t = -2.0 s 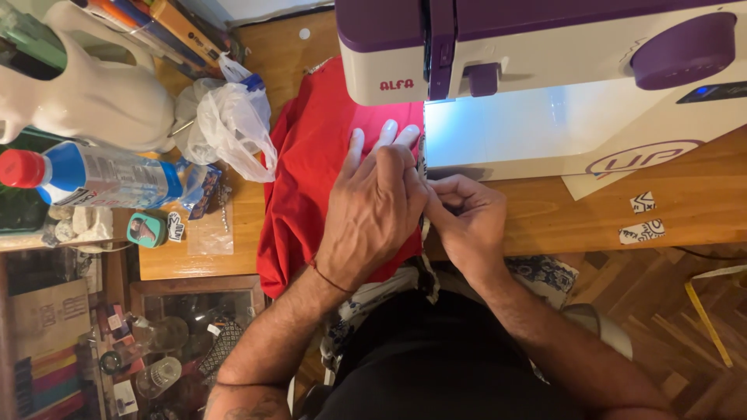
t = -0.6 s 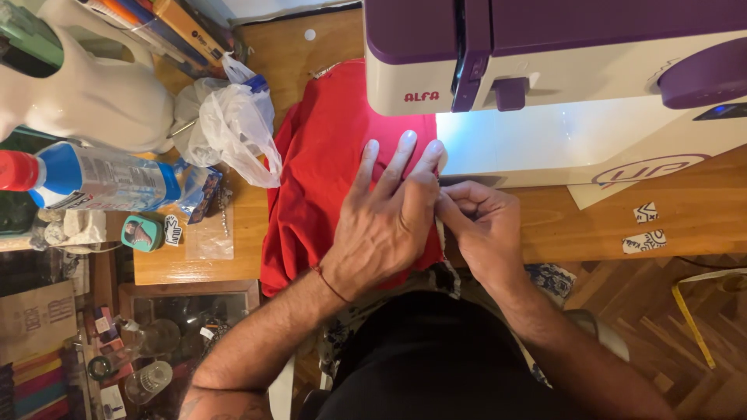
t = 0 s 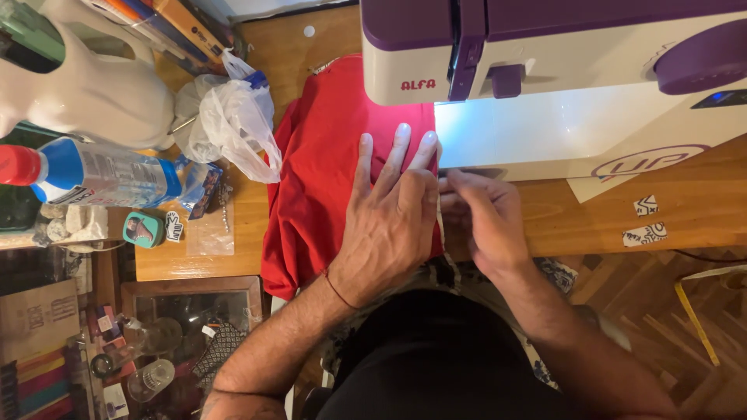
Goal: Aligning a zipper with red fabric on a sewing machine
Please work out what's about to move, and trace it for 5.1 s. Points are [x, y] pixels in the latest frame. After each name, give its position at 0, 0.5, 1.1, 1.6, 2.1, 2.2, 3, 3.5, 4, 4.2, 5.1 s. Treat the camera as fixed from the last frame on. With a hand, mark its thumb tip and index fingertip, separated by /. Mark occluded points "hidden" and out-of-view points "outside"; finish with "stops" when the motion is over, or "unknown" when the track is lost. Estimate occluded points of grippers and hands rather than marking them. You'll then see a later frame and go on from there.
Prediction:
red fabric: [333, 167] [332, 168] [315, 188] [316, 178] [315, 179] [316, 179] [319, 177] [314, 172] [317, 168] [314, 164] [344, 200]
left hand: [436, 187]/[433, 186] [440, 201]/[428, 196] [425, 126]/[388, 102] [427, 118]/[375, 56] [427, 115]/[368, 51] [427, 114]/[369, 51] [431, 110]/[366, 45] [432, 120]/[372, 48] [437, 131]/[378, 57] [437, 131]/[378, 58] [433, 111]/[381, 53]
right hand: [448, 172]/[432, 189] [433, 172]/[430, 186] [435, 178]/[430, 187] [436, 175]/[436, 199] [437, 172]/[440, 199] [438, 171]/[437, 195] [437, 173]/[443, 175] [442, 177]/[438, 168] [440, 173]/[436, 161] [438, 171]/[435, 160] [435, 172]/[429, 135]

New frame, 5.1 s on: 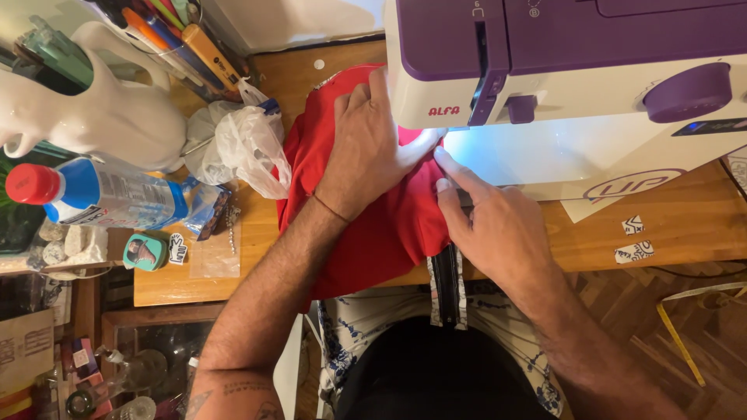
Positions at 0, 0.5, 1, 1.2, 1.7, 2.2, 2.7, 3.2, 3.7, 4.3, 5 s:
red fabric: [356, 216] [329, 192] [333, 179] [333, 181] [332, 189] [331, 184] [367, 216] [371, 195] stops
left hand: [440, 134]/[393, 81] [434, 147]/[397, 78] [441, 152]/[408, 95] [443, 153]/[409, 98] [455, 150]/[405, 125] [443, 145]/[408, 96] [425, 131]/[398, 62] [367, 124]/[391, 71] [407, 73]/[407, 32] [377, 67]/[404, 63] [400, 66]/[388, 60]
right hand: [445, 188]/[437, 155] [458, 190]/[442, 152] [464, 217]/[462, 211] [447, 227]/[440, 219] [452, 222]/[453, 243] [447, 208]/[464, 251] [442, 207]/[472, 248] [445, 206]/[476, 245] [445, 206]/[445, 240] [445, 206]/[473, 248] [448, 204]/[475, 247]

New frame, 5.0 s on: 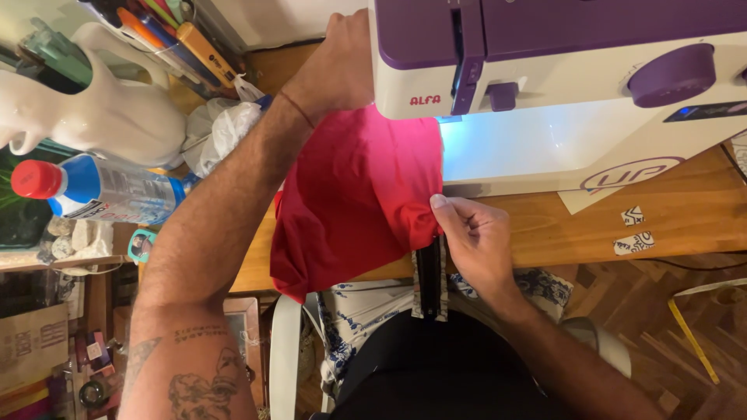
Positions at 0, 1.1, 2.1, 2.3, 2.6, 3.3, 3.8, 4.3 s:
red fabric: [360, 187] [360, 187] [360, 190] [365, 213] [364, 205] [369, 210] stops
left hand: [390, 62]/[377, 56] [410, 84]/[409, 51] [396, 106]/[394, 41] [419, 146]/[391, 71] [400, 147]/[343, 42] [436, 141]/[402, 84] [432, 134]/[405, 86] [432, 133]/[399, 78]

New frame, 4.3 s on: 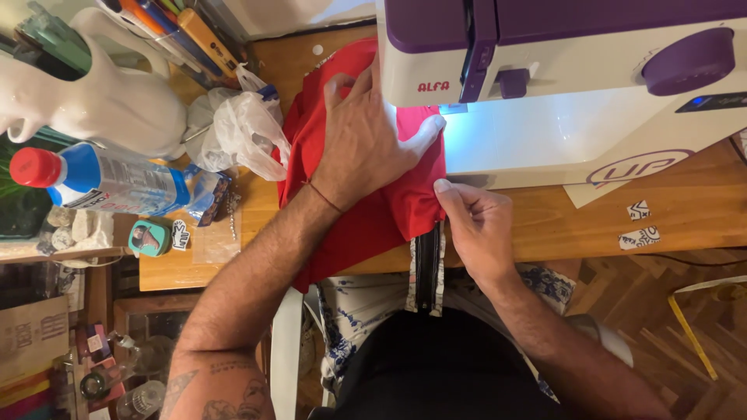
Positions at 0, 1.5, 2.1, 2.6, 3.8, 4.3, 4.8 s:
red fabric: [373, 204] [374, 206] [374, 199] [375, 200] [343, 164] stops
left hand: [440, 122]/[407, 64] [443, 126]/[420, 79] [425, 126]/[423, 75] [434, 119]/[428, 83] [435, 132]/[403, 59] [436, 132]/[406, 57] [433, 128]/[409, 56]
right hand: [438, 183]/[471, 223] [439, 170]/[469, 213] [435, 172]/[461, 216] [435, 175]/[458, 219] [434, 175]/[435, 212] [432, 174]/[434, 213] [434, 172]/[440, 216]

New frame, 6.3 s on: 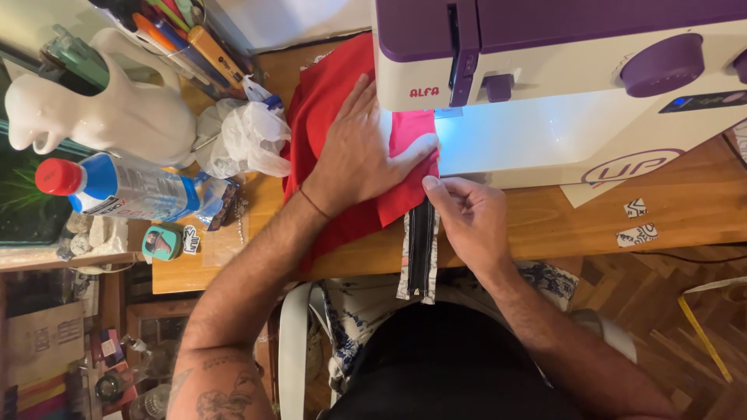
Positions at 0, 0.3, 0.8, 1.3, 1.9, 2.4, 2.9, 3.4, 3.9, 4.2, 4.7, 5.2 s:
red fabric: [350, 152] [352, 154] [356, 158] [359, 171] [360, 163] [358, 163] [358, 181] [357, 183] [359, 180] [359, 179] [360, 178] [360, 164]
left hand: [440, 141]/[415, 79] [439, 142]/[414, 78] [435, 133]/[414, 67] [436, 128]/[421, 67] [401, 38]/[402, 41] [381, 28]/[406, 30] [426, 118]/[362, 18] [429, 120]/[379, 26] [429, 115]/[392, 32] [439, 139]/[391, 37] [442, 143]/[391, 34] [398, 85]/[397, 30]
right hand: [427, 182]/[424, 202] [427, 183]/[425, 198] [427, 182]/[448, 220] [428, 178]/[458, 214] [427, 178]/[457, 213] [425, 181]/[443, 216] [425, 181]/[454, 217] [425, 178]/[454, 215] [426, 172]/[459, 210] stops

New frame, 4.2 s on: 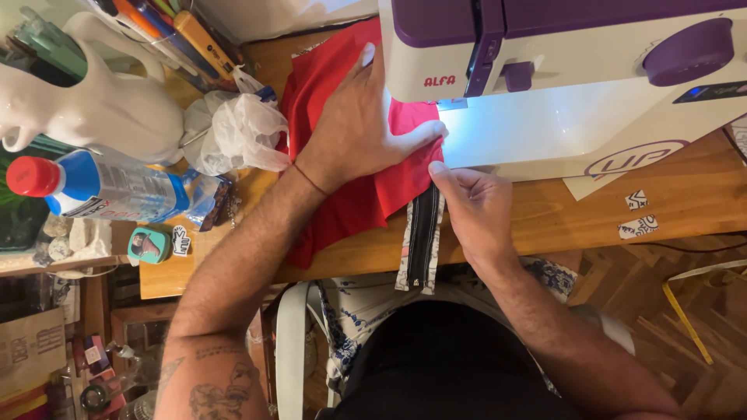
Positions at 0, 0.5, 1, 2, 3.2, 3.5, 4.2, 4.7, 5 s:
red fabric: [362, 175] [363, 175] [363, 159] [342, 107] [341, 102] [341, 99] stops
left hand: [444, 133]/[395, 25] [447, 137]/[395, 22] [402, 76]/[403, 18] [431, 153]/[441, 123] [427, 156]/[431, 126] [424, 157]/[431, 124] [421, 155]/[432, 121] stops
right hand: [434, 165]/[471, 203] [433, 163]/[471, 204] [433, 166]/[470, 207] [432, 169]/[425, 186] [431, 169]/[426, 192] [430, 169]/[424, 189] [432, 164]/[430, 199] [420, 162]/[421, 200] [434, 166]/[468, 174]

